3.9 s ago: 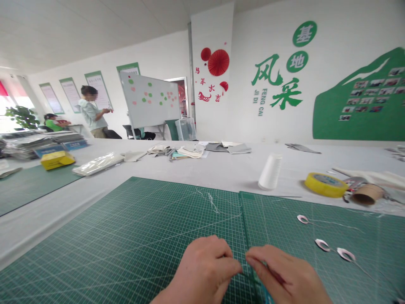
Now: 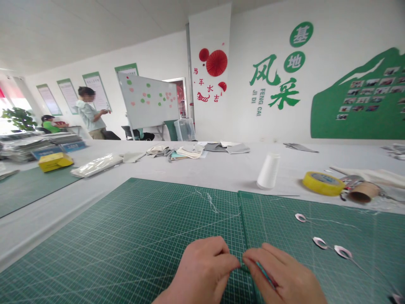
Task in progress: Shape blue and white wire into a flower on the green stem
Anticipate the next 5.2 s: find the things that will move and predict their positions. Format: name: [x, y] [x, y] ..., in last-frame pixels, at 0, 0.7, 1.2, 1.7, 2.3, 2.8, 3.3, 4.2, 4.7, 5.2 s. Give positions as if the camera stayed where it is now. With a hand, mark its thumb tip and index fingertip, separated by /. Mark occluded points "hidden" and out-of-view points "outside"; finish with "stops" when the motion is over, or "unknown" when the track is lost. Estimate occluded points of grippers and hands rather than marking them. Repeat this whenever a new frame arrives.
blue and white wire flower on green stem: [252, 270] [258, 251] [249, 243] [247, 266] [253, 244] [250, 243] [243, 263] [267, 266] [251, 244] hidden
left hand: [227, 265]/[240, 271] [237, 260]/[238, 259] [227, 253]/[234, 252] [228, 263]/[241, 271] [234, 255]/[235, 253] [227, 253]/[234, 251] [230, 263]/[241, 272] [241, 267]/[243, 267] [234, 259]/[237, 257] [228, 265]/[243, 272]
right hand: [250, 260]/[245, 263] [244, 260]/[252, 275] unknown

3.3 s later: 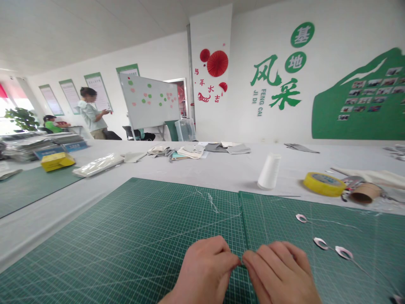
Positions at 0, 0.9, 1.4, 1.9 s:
blue and white wire flower on green stem: [244, 263] [267, 265] [252, 244] hidden
left hand: [231, 263]/[242, 271] [242, 266]/[244, 266] [235, 259]/[238, 256] [229, 264]/[243, 271]

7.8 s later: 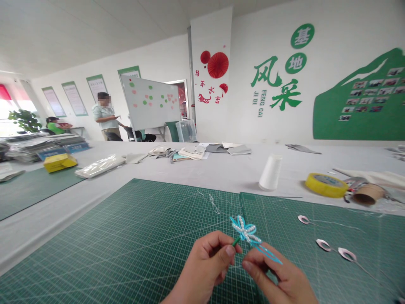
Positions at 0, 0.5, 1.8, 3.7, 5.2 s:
blue and white wire flower on green stem: [242, 236] [235, 226] [228, 220] [234, 227] [248, 239]
left hand: [238, 245]/[238, 253] [232, 238]/[236, 249] [229, 236]/[229, 242] [233, 240]/[234, 250] [245, 252]/[239, 255]
right hand: [245, 261]/[246, 277] [243, 266]/[249, 284] [249, 256]/[254, 273] [249, 254]/[249, 273] [241, 258]/[240, 265]

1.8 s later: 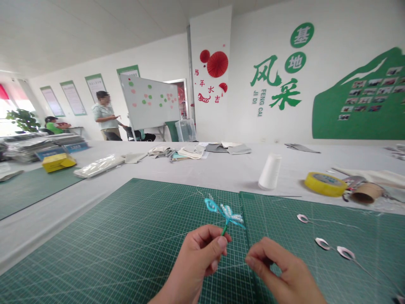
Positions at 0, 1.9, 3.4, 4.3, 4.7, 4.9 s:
blue and white wire flower on green stem: [227, 220] [233, 226] [248, 238] [240, 224] [248, 235] [250, 238]
left hand: [229, 235]/[228, 241] [233, 239]/[233, 249] [244, 250]/[238, 254] [236, 242]/[238, 248] [238, 251]/[243, 258] [239, 254]/[244, 260]
right hand: [248, 255]/[253, 272] [248, 253]/[248, 272] [240, 257]/[239, 264] [248, 251]/[249, 267] [245, 262]/[233, 239] [240, 257]/[236, 255]

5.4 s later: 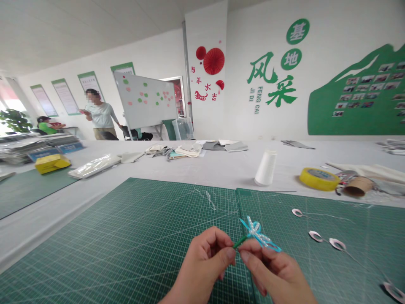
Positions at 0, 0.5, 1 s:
blue and white wire flower on green stem: [251, 235] [244, 228] [246, 230]
left hand: [238, 250]/[232, 252] [234, 242]/[232, 249] [232, 242]/[234, 250]
right hand: [239, 249]/[238, 259] [241, 249]/[242, 266] [245, 258]/[233, 229]

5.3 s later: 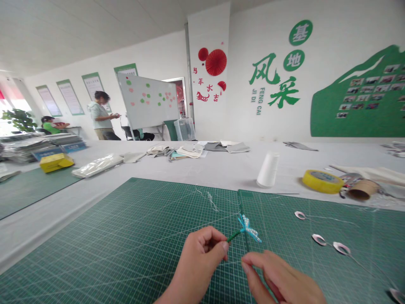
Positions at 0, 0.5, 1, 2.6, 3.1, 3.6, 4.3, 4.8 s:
blue and white wire flower on green stem: [243, 230] [245, 236] [252, 273] [246, 237] [238, 229] [252, 273] [266, 262] [238, 227]
left hand: [229, 243]/[229, 250] [227, 247]/[230, 254] [232, 271]/[242, 277] [230, 249]/[232, 250] [221, 240]/[225, 241] [234, 272]/[241, 276] [239, 267]/[240, 266] [221, 240]/[225, 239]

